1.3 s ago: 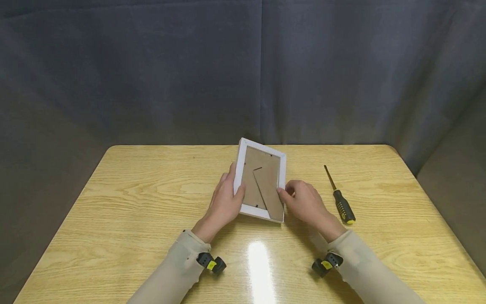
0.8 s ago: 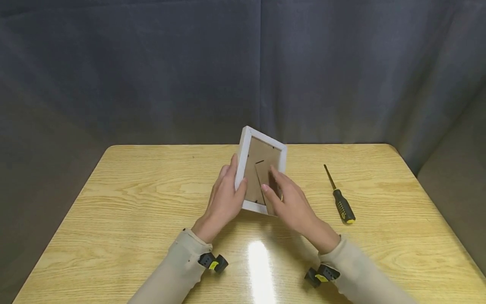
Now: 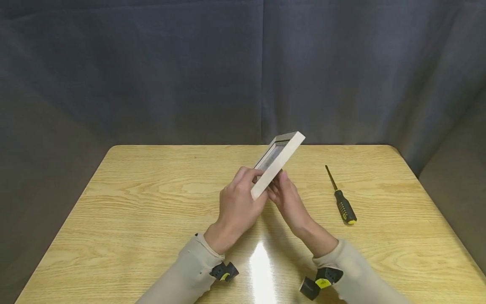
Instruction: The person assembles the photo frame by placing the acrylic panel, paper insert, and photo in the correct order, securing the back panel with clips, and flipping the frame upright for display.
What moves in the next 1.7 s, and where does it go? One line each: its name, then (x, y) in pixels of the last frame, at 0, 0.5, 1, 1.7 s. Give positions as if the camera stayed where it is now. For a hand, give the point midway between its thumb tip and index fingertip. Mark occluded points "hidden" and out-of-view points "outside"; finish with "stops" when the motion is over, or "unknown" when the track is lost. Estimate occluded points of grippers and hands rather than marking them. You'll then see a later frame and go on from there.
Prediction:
light wooden photo frame: (276, 163) (272, 170) (273, 174) (272, 177)
left hand: (264, 180) (274, 190) (265, 175) (246, 168)
right hand: (276, 163) (272, 170) (279, 172) (284, 172)

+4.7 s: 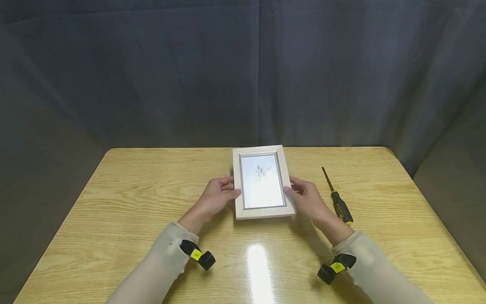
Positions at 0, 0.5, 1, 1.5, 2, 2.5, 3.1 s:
light wooden photo frame: (262, 182) (263, 187) (263, 191) (263, 193) stops
left hand: (240, 182) (241, 187) (241, 189) (242, 189) stops
right hand: (284, 179) (286, 186) (283, 191) (283, 194) stops

